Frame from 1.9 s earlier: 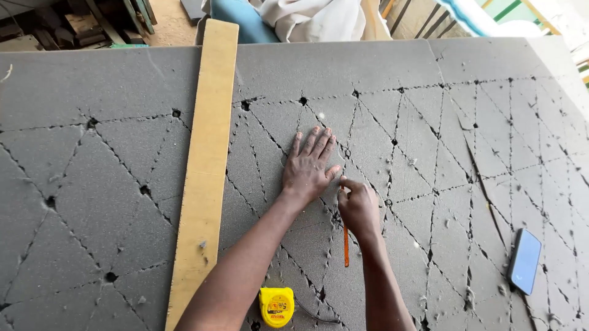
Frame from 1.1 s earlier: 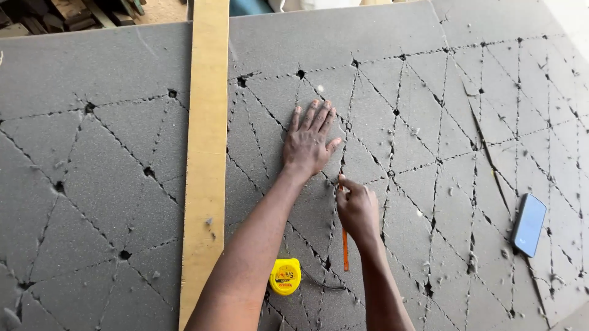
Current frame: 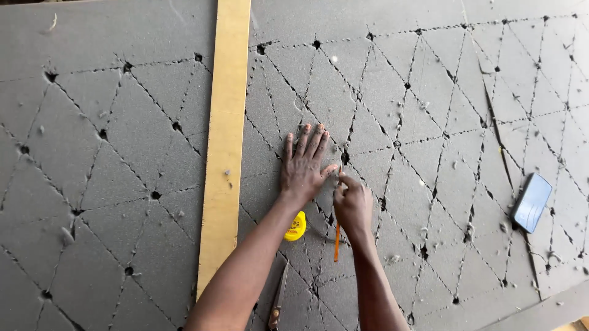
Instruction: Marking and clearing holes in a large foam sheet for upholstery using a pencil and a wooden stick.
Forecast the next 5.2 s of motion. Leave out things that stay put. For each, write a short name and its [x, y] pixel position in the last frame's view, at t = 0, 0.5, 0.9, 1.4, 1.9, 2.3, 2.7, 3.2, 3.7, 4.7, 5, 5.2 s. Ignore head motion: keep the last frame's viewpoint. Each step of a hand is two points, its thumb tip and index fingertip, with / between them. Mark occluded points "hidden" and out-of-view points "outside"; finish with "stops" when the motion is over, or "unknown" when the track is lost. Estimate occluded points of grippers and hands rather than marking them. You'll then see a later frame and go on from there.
orange hacksaw blade: [339, 213] [337, 237] [336, 243] [334, 283] [333, 272] [332, 274] [328, 285] [324, 295] [325, 311] stops
yellow tape measure: [295, 226] [295, 226] [295, 226] [286, 220] [242, 212] [246, 218] [246, 218] [246, 218] [246, 218] [393, 286] [440, 241] [445, 244]
black-handled scissors: [275, 313] [275, 313] [275, 313] [275, 313] [275, 313] [275, 313] [275, 313] [275, 313] [275, 329] [392, 249] [439, 213] [434, 212]
long flat wooden plank: [225, 138] [225, 138] [225, 138] [225, 138] [225, 138] [225, 138] [225, 138] [225, 138] [225, 138] [225, 138] [203, 150] [202, 152]
left hand: [338, 165]/[326, 133] [338, 165]/[327, 133] [339, 164]/[329, 133] [325, 210]/[341, 183] [282, 229]/[299, 205] [318, 229]/[325, 208] [311, 226]/[326, 206] [332, 242]/[325, 203] [282, 262]/[281, 251] [356, 289]/[352, 277] [227, 312]/[175, 296] [224, 310]/[181, 297]
right hand: [339, 188]/[336, 179] [336, 212]/[331, 203] [334, 218]/[330, 206] [329, 250]/[326, 237] [331, 246]/[330, 234] [329, 245]/[328, 234] [325, 261]/[323, 246] [322, 264]/[320, 250] [278, 242]/[292, 211] [383, 265]/[372, 264] [419, 227]/[450, 237] [357, 250]/[378, 229]

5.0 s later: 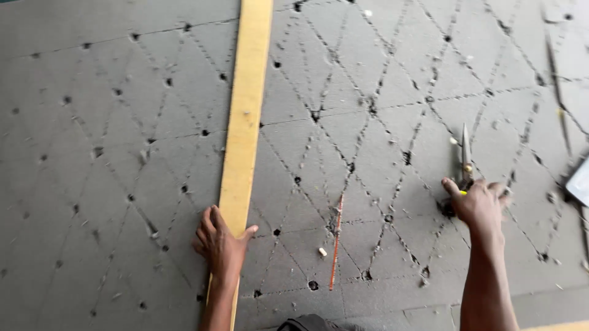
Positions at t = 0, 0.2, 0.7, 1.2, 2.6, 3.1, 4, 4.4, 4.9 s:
orange hacksaw blade: [337, 242] [337, 242] [337, 242] hidden [323, 226] [326, 233] [321, 241] [318, 247] [313, 257]
long flat wooden plank: [246, 106] [245, 110] [390, 127] outside [494, 173] stops
left hand: [253, 230]/[214, 210] [252, 231]/[219, 216] [355, 248]/[316, 196] [372, 238]/[364, 202] [325, 228]/[329, 208] [325, 231]/[330, 210] [322, 250]/[323, 230] [320, 252]/[320, 231] [316, 265]/[316, 243]
right hand: [440, 178]/[477, 194] [367, 184]/[393, 172] [368, 132]/[429, 97] outside [357, 168]/[346, 145] [364, 160]/[351, 140] stops

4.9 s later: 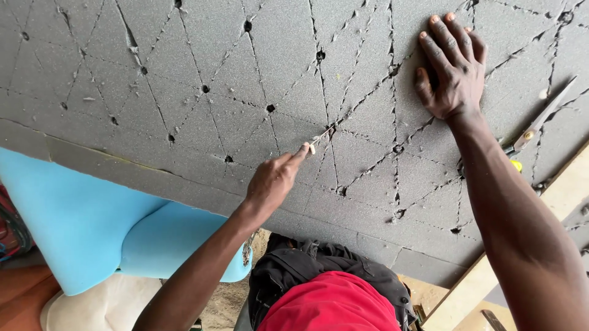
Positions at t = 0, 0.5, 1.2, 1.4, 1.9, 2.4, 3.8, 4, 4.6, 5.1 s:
orange hacksaw blade: [298, 154] [276, 178] [295, 143] [267, 144] [337, 159] [331, 145] [345, 126] [352, 122] [368, 107] [381, 96]
left hand: [298, 162]/[308, 141] [264, 206]/[264, 183] [272, 177]/[257, 164] [256, 169]/[234, 159] [257, 171]/[241, 155] [260, 169]/[239, 155] [253, 170]/[239, 153] [251, 170]/[238, 152] [251, 170]/[238, 152] [255, 169]/[241, 150]
right hand: [417, 69]/[420, 34] [420, 73]/[421, 47] [301, 166]/[309, 157] [268, 155]/[278, 150] [339, 159]/[326, 157] [323, 148]/[339, 146] [332, 133]/[344, 135] [338, 134]/[353, 131] [352, 120]/[359, 122] [371, 109]/[376, 115]

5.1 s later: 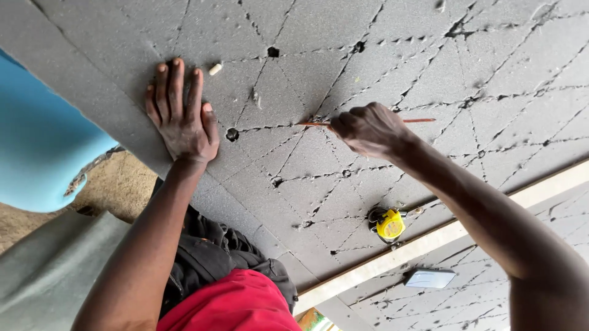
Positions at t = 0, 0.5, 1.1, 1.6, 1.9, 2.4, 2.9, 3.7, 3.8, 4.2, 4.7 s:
orange hacksaw blade: [366, 122] [384, 122] [402, 115] [423, 114] [454, 110] [532, 115] [499, 183] [260, 57] [258, 54] [251, 54] [260, 53]
small white chalk piece: [215, 69] [215, 69] [215, 69] [215, 69] [215, 69] [215, 69] [215, 69] outside outside outside outside
left hand: [208, 107]/[198, 70] [207, 105]/[197, 69] [209, 106]/[198, 70] [209, 105]/[198, 68] [205, 105]/[198, 69] [201, 107]/[193, 71] [204, 99]/[179, 65] outside outside outside outside
right hand: [350, 127]/[352, 135] [365, 126]/[370, 135] [374, 125]/[381, 129] [389, 120]/[395, 124] [420, 108]/[421, 113] [501, 113]/[496, 109] [452, 160]/[445, 148] [247, 58]/[258, 66] [249, 54]/[260, 62] [244, 49]/[253, 55] [250, 52]/[265, 58]

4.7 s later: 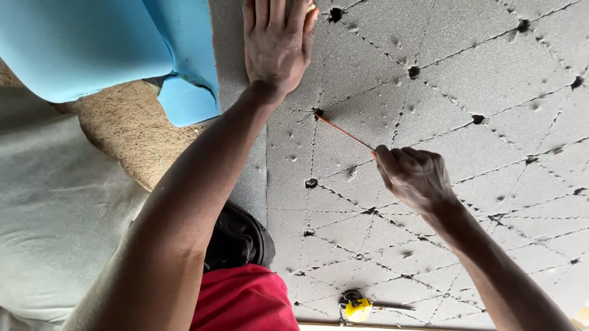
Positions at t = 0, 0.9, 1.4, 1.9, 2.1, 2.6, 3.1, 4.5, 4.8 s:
orange hacksaw blade: [387, 158] [399, 169] [418, 187] [431, 192] [428, 191] [451, 206] [472, 221] [494, 233] [501, 248]
small white chalk piece: [310, 7] [312, 4] [317, 8] [314, 8] [320, 10] [330, 12] [342, 17] [305, 5] outside
left hand: [311, 8]/outside [315, 7]/outside [322, 8]/[313, 2] [318, 10]/[308, 2] [326, 10]/outside [340, 15]/[320, 6] [352, 20]/[325, 14] [314, 11]/[293, 16] [297, 3]/[277, 18]
right hand: [379, 151]/[388, 166] [377, 158]/[384, 171] [401, 173]/[408, 188] [412, 179]/[423, 196] [412, 176]/[418, 192] [434, 196]/[438, 206] [453, 210]/[455, 217] [475, 216]/[480, 222] [481, 230]/[482, 231]

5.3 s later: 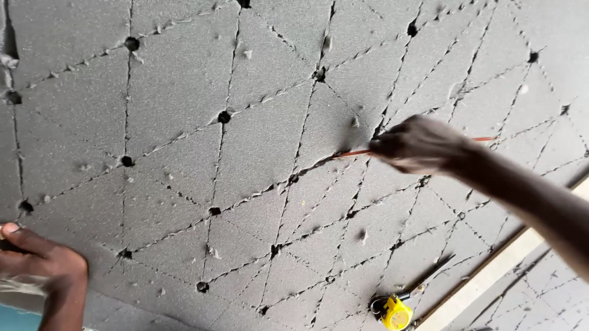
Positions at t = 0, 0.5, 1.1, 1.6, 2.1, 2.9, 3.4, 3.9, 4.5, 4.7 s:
orange hacksaw blade: [414, 146] [424, 141] [451, 122] [466, 112] [489, 101] [501, 108] [485, 100] [494, 110] [479, 118] [468, 119]
small white chalk piece: [4, 226] [4, 225] outside outside outside outside [388, 50] stops
left hand: [6, 231]/[17, 242] [7, 226]/[13, 232] outside outside [3, 229]/outside outside [393, 53]/[384, 45] stops
right hand: [379, 151]/[383, 154] [386, 146]/[372, 144] [422, 130]/[408, 129] [428, 122]/[412, 116] [468, 110]/[447, 105] [514, 85]/[531, 78] [501, 78]/[515, 70] [512, 80]/[520, 71] [494, 87]/[498, 77] [480, 87]/[486, 80]

